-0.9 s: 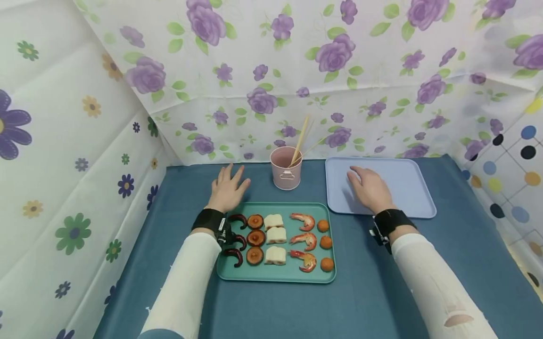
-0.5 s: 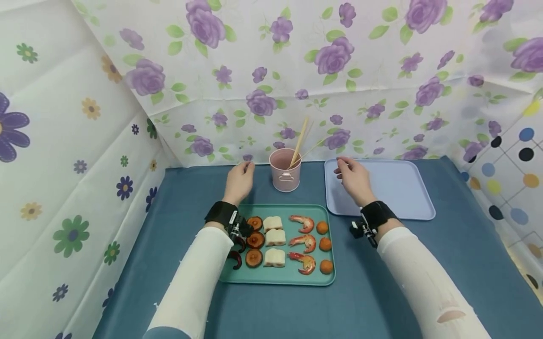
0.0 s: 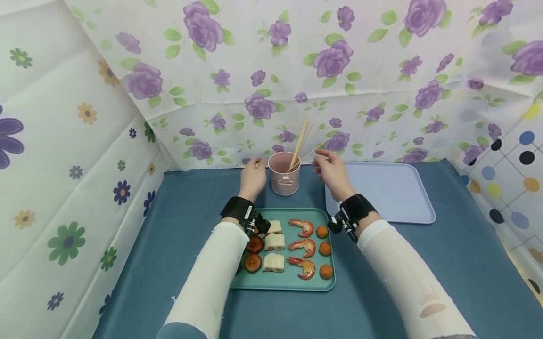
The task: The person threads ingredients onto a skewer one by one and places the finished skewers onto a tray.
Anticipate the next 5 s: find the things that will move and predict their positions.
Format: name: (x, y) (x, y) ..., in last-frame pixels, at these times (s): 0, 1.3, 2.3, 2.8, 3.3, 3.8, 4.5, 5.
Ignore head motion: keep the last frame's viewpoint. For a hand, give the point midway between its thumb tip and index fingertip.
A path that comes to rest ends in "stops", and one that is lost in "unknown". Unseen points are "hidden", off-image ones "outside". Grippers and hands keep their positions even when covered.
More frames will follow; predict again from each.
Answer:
left hand: (259, 159) (267, 159) (267, 159) (280, 149) (307, 157) (303, 157) (290, 152) (273, 142)
right hand: (312, 154) (308, 154) (297, 164) (295, 164) (296, 165) (295, 164) (295, 164) (301, 164)

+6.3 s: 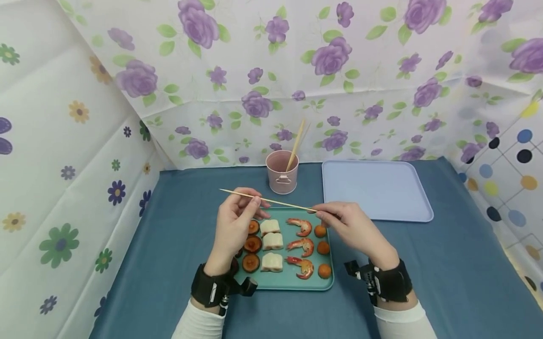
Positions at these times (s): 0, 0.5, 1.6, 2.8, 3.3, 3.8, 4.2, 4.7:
wooden skewer: (271, 201) (286, 185) (313, 173) (312, 174) (308, 187) (302, 206) stops
orange meatball: (324, 270) (324, 270) (324, 270) (325, 265) (286, 207) (260, 195) (252, 192) (251, 192)
left hand: (257, 197) (267, 199) (324, 260) (325, 264) (288, 203) (259, 194) (250, 191) (251, 191)
right hand: (309, 212) (320, 204) (338, 200) (335, 201) (338, 208) (341, 215) stops

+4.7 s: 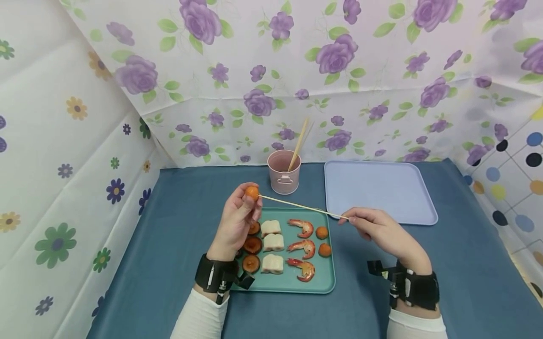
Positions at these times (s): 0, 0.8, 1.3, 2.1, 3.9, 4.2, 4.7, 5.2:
wooden skewer: (304, 206) (299, 208) (293, 210) (276, 213) (256, 204) (260, 206) (250, 202) (251, 201)
orange meatball: (252, 193) (253, 195) (249, 196) (239, 198) hidden hidden (266, 215) (278, 211)
left hand: (252, 191) (254, 191) (251, 191) (242, 197) unknown
right hand: (340, 218) (333, 221) (323, 225) (310, 233) (284, 236) stops

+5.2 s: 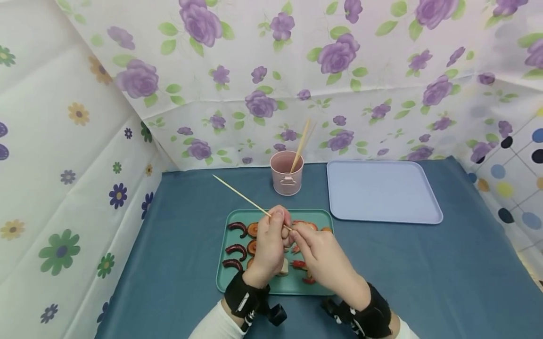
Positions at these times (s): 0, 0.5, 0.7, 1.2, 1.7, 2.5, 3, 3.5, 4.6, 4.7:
wooden skewer: (255, 203) (271, 194) (295, 178) (327, 172) (331, 172) (332, 170) (332, 171) (319, 181) (310, 203) (311, 203)
orange meatball: (282, 213) (293, 209) (316, 196) (349, 190) (354, 189) (355, 188) (355, 189) (345, 197) (342, 214) (343, 214)
orange meatball: (330, 252) (330, 252) (330, 252) (330, 252) (330, 252) (328, 255) (328, 242) (277, 202) (256, 194) (256, 195)
left hand: (284, 216) (288, 202) (289, 202) (320, 237) (326, 249) (326, 254) (325, 241) (281, 199) (255, 190) (256, 191)
right hand: (287, 234) (301, 223) (320, 213) (354, 206) (359, 205) (360, 204) (360, 205) (354, 211) (351, 222) (353, 222)

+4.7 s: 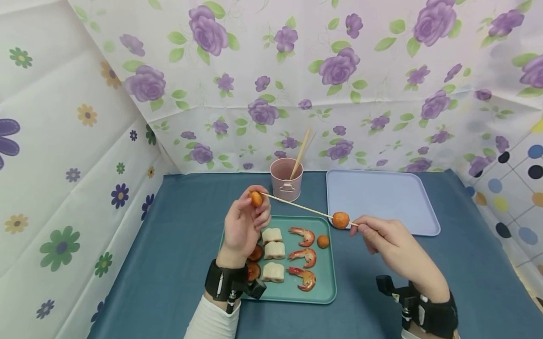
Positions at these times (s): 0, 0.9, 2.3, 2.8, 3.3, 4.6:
wooden skewer: (310, 209) (307, 215) (287, 211) (293, 210) (295, 211) (328, 194)
orange meatball: (340, 220) (338, 225) (316, 228) (322, 225) (324, 222) (355, 208)
orange meatball: (255, 199) (261, 200) (280, 209) (287, 207) (289, 208) (320, 190)
left hand: (256, 195) (267, 196) (286, 208) (292, 204) (293, 203) (319, 227)
right hand: (350, 229) (348, 234) (321, 240) (326, 235) (333, 231) (362, 220)

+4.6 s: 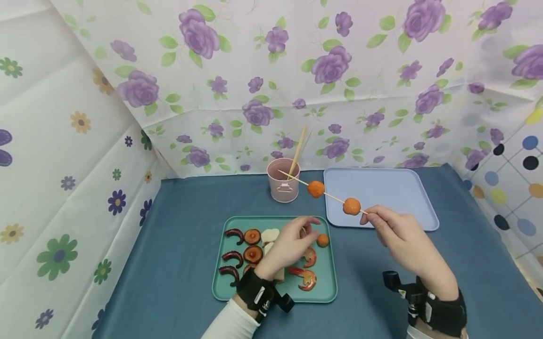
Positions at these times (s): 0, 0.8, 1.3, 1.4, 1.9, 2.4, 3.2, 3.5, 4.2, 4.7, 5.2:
wooden skewer: (324, 193) (321, 198) (319, 200) (319, 200) (319, 200) (320, 198) (309, 209) (309, 209) (308, 212) (306, 215) (302, 219)
orange meatball: (351, 206) (346, 208) (344, 209) (344, 210) (344, 210) (346, 209) (339, 217) (339, 217) (338, 220) (335, 221) (327, 228)
orange meatball: (316, 189) (310, 193) (308, 195) (308, 195) (308, 195) (309, 195) (301, 207) (301, 207) (299, 211) (296, 213) (290, 213)
orange meatball: (322, 240) (323, 240) (322, 243) (322, 243) (318, 240) (286, 207) (249, 193) (250, 194) (260, 201) stops
left hand: (316, 226) (321, 239) (321, 243) (321, 243) (319, 236) (287, 204) (250, 184) (253, 185) (267, 196) (269, 202) (267, 202)
right hand: (358, 218) (354, 219) (352, 220) (352, 220) (353, 220) (353, 220) (349, 225) (349, 225) (349, 229) (343, 230) (340, 238)

